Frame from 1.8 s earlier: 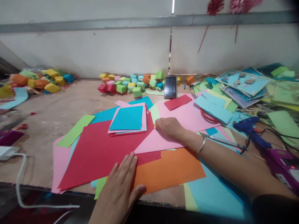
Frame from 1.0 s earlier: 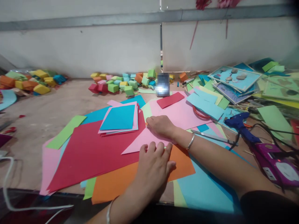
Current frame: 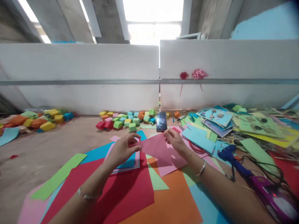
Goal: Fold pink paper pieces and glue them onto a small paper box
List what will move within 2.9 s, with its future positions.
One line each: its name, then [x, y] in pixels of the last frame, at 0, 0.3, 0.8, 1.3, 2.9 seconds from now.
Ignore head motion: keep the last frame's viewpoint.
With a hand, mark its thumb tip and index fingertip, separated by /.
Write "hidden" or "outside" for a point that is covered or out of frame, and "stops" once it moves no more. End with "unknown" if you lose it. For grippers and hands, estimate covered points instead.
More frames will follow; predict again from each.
pink square paper sheet: [156, 146] [146, 141] [156, 128] [154, 137] [141, 148]
left hand: [141, 145]/[141, 140] [133, 142]/[128, 146] [145, 129]/[143, 131] [146, 131]/[144, 133] [123, 123]/[122, 128]
right hand: [164, 132]/[165, 137] [157, 142]/[160, 143] [170, 126]/[171, 129] [164, 134]/[162, 130] [153, 146]/[155, 141]

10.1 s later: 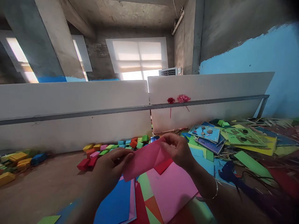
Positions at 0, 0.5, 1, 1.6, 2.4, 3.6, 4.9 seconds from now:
pink square paper sheet: [146, 159] [148, 172] [164, 206] [164, 204] [170, 194] [166, 204] [175, 195]
left hand: [133, 152]/[135, 153] [136, 163]/[137, 167] [152, 199]/[153, 207] [150, 199]/[152, 208] [169, 195]/[163, 196] outside/[170, 197] [178, 203]/[183, 197]
right hand: [161, 143]/[159, 142] [163, 153]/[160, 155] [174, 181]/[173, 185] [171, 181]/[172, 182] [171, 182]/[173, 183] [172, 181]/[172, 182] [174, 185]/[174, 185]

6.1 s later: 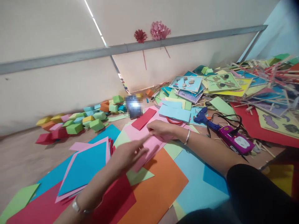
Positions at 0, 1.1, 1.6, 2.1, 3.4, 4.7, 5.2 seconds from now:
pink square paper sheet: [148, 149] [130, 137] [130, 133] [131, 136] [131, 130] [129, 130] [129, 124]
left hand: [147, 147]/[150, 136] [125, 127]/[137, 130] [124, 124]/[140, 130] [123, 127]/[141, 136] [120, 124]/[128, 122] [126, 133]/[128, 130] [119, 131]/[114, 116]
right hand: [152, 134]/[152, 134] [137, 125]/[136, 120] [140, 130]/[128, 124] [138, 130]/[129, 127] [141, 130]/[137, 130] [137, 129]/[141, 130] [140, 125]/[144, 124]

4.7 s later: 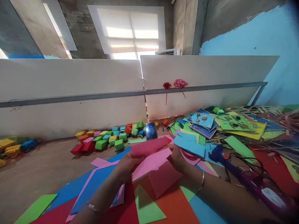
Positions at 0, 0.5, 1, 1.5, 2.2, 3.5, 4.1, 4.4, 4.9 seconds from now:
pink square paper sheet: [150, 154] [151, 149] [151, 153] [155, 163] [159, 176] [162, 172] stops
left hand: [148, 156]/[148, 154] [145, 153]/[141, 139] [142, 153]/[144, 151] [146, 159]/[146, 161] [147, 174]/[148, 172] [148, 188]/[161, 183] [157, 186]/[164, 190] [156, 190]/[154, 202] [148, 191]/[147, 205]
right hand: [158, 154]/[160, 156] [159, 151]/[162, 151] [160, 145]/[160, 140] [165, 148]/[162, 148] [165, 160]/[167, 160] stops

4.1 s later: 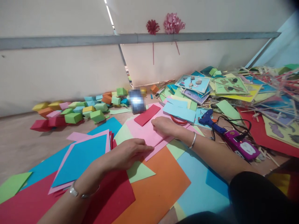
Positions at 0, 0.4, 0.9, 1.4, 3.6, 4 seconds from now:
pink square paper sheet: [150, 139] [151, 139] [150, 140] [152, 139] [149, 140] [141, 120]
left hand: [145, 153]/[153, 154] [145, 156]/[143, 165] [135, 158]/[136, 169] [140, 150]/[152, 150] [142, 141]/[139, 130] [122, 119]/[118, 118]
right hand: [155, 127]/[156, 128] [155, 128]/[156, 128] [155, 128]/[155, 128] [155, 128]/[155, 128] [155, 122]/[155, 124] [155, 111]/[156, 114]

